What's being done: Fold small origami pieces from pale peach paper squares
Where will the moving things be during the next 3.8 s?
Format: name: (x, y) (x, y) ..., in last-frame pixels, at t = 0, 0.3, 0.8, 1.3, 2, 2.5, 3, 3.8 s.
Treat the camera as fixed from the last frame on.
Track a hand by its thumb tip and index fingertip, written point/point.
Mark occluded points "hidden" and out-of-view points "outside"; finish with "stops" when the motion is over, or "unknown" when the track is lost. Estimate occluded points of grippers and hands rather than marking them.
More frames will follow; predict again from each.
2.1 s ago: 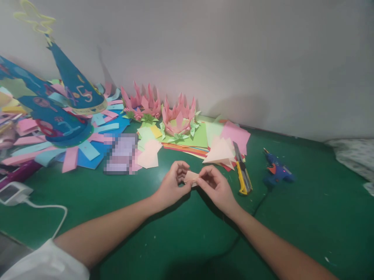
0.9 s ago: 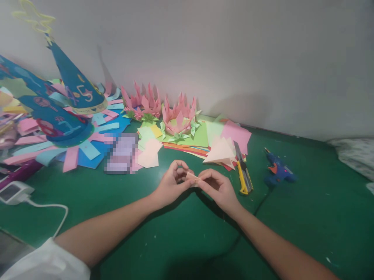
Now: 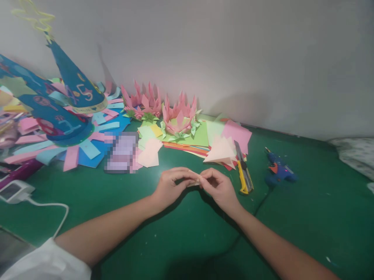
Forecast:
small folded peach paper piece: (195, 182) (195, 184) (198, 184) (193, 179) (202, 174) (189, 171) (191, 176) (192, 176)
left hand: (195, 180)/(201, 179) (196, 181)/(202, 181) (198, 182)/(197, 181) (198, 179)/(189, 173) (199, 181)/(194, 179) (191, 169)/(191, 167) (193, 171)/(191, 172) (193, 171)/(191, 173)
right hand: (199, 179)/(203, 184) (200, 178)/(205, 185) (203, 176)/(206, 185) (197, 179)/(200, 181) (204, 177)/(206, 178) (198, 182)/(189, 175) (199, 182)/(192, 178) (198, 181)/(195, 183)

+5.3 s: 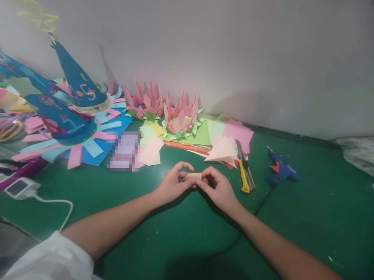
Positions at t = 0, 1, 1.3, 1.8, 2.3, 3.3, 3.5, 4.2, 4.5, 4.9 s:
left hand: (199, 180)/(191, 170) (198, 178)/(188, 164) (199, 178)/(193, 169) (201, 180)/(196, 176) (201, 179)/(190, 177) (197, 174)/(191, 172) (199, 176)/(191, 169) (199, 176)/(191, 170) stops
right hand: (197, 179)/(203, 181) (199, 176)/(201, 173) (199, 176)/(206, 175) (202, 179)/(206, 178) (203, 176)/(206, 180) (201, 180)/(198, 182) (201, 181)/(197, 183) (201, 181)/(197, 183) (204, 175)/(202, 174) (197, 178)/(198, 177)

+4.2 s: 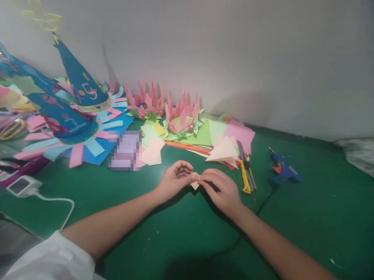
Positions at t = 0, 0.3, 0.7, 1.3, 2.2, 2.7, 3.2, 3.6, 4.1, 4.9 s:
left hand: (200, 176)/(192, 170) (198, 175)/(190, 169) (199, 177)/(189, 170) (200, 181)/(192, 174) (198, 177)/(189, 170) (200, 179)/(192, 171) (201, 181)/(192, 173) (202, 185)/(195, 176) (200, 182)/(193, 175) (198, 181)/(197, 179)
right hand: (202, 181)/(197, 183) (205, 175)/(203, 174) (198, 178)/(199, 177) (199, 179)/(199, 181) (201, 182)/(196, 181) (202, 178)/(203, 176) (202, 182)/(196, 183) (205, 182)/(200, 184) stops

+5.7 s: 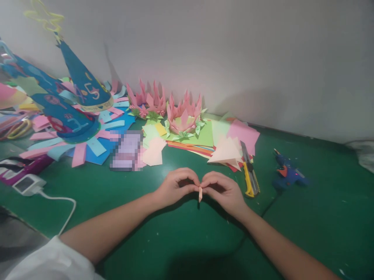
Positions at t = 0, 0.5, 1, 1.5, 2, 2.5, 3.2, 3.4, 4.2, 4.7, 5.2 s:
small folded peach paper piece: (200, 193) (200, 192) (201, 194) (202, 195) (203, 198) (203, 193) (201, 189) (201, 186) (200, 189) (200, 189) (197, 181)
left hand: (201, 189)/(199, 188) (201, 188)/(199, 189) (200, 190)/(199, 191) (199, 194)/(199, 192) (198, 195)/(201, 197) (198, 192)/(199, 191) (202, 187)/(200, 184) (202, 186)/(197, 183) (202, 186)/(199, 184) (201, 186)/(196, 183) (198, 178)/(192, 176)
right hand: (202, 187)/(202, 188) (202, 186)/(202, 186) (203, 188)/(204, 190) (204, 188)/(204, 191) (202, 191)/(203, 192) (204, 191)/(207, 193) (202, 184)/(203, 185) (203, 184)/(204, 183) (203, 184)/(205, 181) (198, 184)/(203, 180) (205, 180)/(203, 179)

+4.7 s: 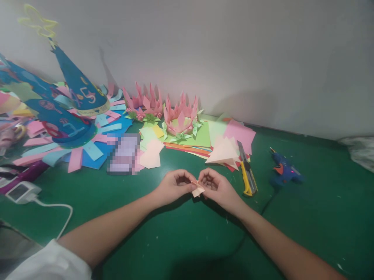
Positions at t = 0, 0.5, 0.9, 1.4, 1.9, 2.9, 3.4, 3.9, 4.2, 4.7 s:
small folded peach paper piece: (198, 190) (195, 182) (195, 183) (195, 179) (198, 180) (202, 183) (195, 175) (196, 177) (199, 179) (201, 182)
left hand: (200, 187)/(194, 184) (196, 179)/(190, 177) (198, 181)/(192, 181) (195, 178)/(195, 179) (199, 188)/(196, 177) (199, 190)/(201, 183) (193, 174)/(192, 172) (195, 174)/(194, 174) (200, 182)/(196, 175) (200, 192)/(204, 182)
right hand: (196, 185)/(201, 181) (203, 180)/(202, 180) (202, 182)/(200, 185) (200, 178)/(201, 182) (199, 177)/(202, 182) (200, 180)/(202, 185) (204, 179)/(203, 180) (203, 184)/(199, 184) (204, 181)/(201, 186) (201, 181)/(205, 187)

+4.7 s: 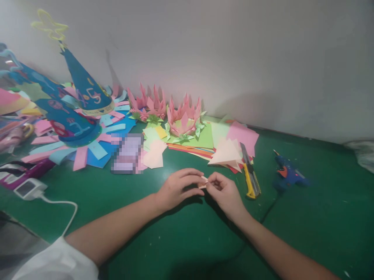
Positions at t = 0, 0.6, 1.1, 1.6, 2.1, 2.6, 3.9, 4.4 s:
small folded peach paper piece: (204, 183) (198, 179) (198, 181) (200, 177) (199, 184) (200, 186) (198, 177) (199, 179)
left hand: (203, 193)/(207, 183) (200, 175)/(198, 174) (201, 178)/(195, 177) (201, 180)/(202, 175) (202, 179)/(205, 181) (202, 180)/(204, 184) (203, 181)/(205, 173) (205, 183)/(206, 175)
right hand: (204, 182)/(208, 188) (205, 183)/(202, 184) (202, 188)/(197, 188) (206, 180)/(205, 183) (205, 183)/(202, 183) (205, 184)/(204, 185) (209, 178)/(207, 178) (207, 182)/(203, 182)

